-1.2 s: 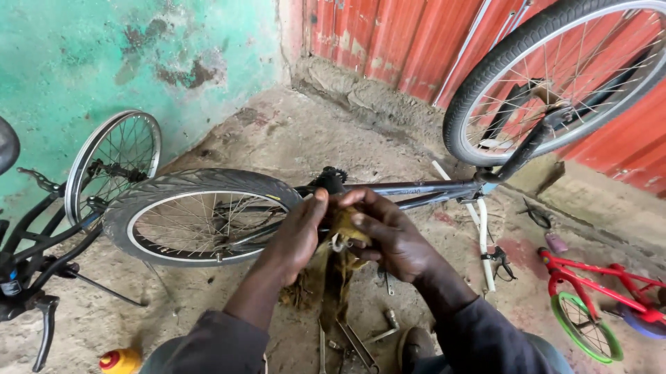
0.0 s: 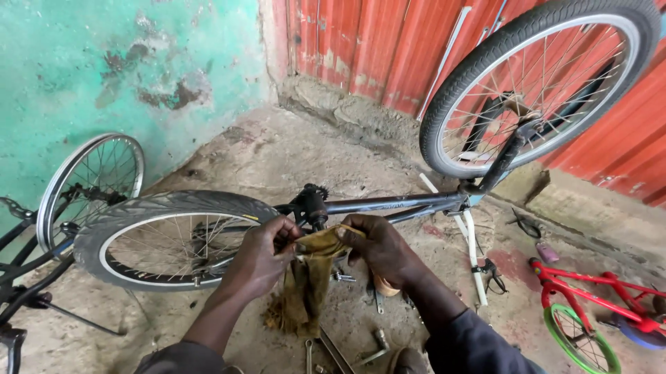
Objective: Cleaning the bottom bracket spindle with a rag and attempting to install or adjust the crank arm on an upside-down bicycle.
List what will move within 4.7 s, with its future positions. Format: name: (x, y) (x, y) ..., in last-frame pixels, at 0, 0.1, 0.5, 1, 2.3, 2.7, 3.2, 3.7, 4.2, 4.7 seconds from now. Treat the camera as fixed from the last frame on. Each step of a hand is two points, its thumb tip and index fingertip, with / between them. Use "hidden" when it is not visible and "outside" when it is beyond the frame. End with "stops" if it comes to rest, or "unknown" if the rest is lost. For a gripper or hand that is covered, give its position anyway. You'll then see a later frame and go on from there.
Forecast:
dirty yellow rag: (312, 268) (316, 265) (341, 249) (336, 282) (318, 296) (319, 224) (315, 237) (323, 237) (308, 241) (305, 249)
left hand: (292, 248)/(296, 238) (292, 246)/(295, 240) (316, 251)/(313, 265) (333, 256)/(331, 254) (281, 241)/(268, 240) (286, 213)/(280, 214) (285, 213)/(281, 212) (287, 233)/(283, 226) (283, 259)/(279, 250) (287, 250)/(281, 241)
right hand: (338, 230)/(337, 238) (340, 221)/(336, 233) (357, 212)/(341, 227) (361, 204)/(349, 228) (341, 240)/(336, 256) (313, 229)/(331, 222) (313, 222)/(324, 210) (319, 215)/(325, 214) (318, 229)/(313, 227) (340, 230)/(322, 224)

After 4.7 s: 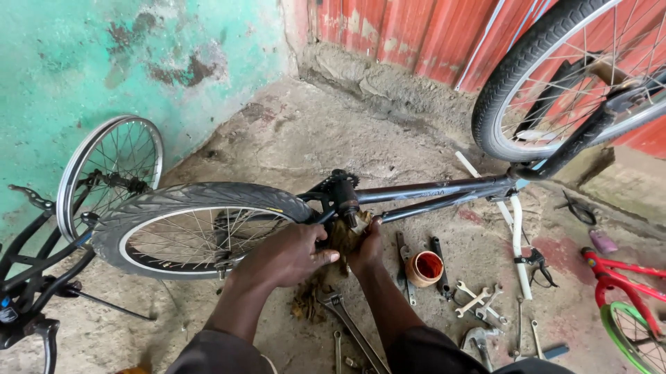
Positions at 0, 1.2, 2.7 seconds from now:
dirty yellow rag: (341, 241) (354, 217) (365, 222)
left hand: (331, 252)/(321, 239) (323, 236)/(315, 227) (338, 253)/(329, 239)
right hand: (380, 221)/(358, 214) (356, 206)/(356, 207) (379, 186)/(372, 189)

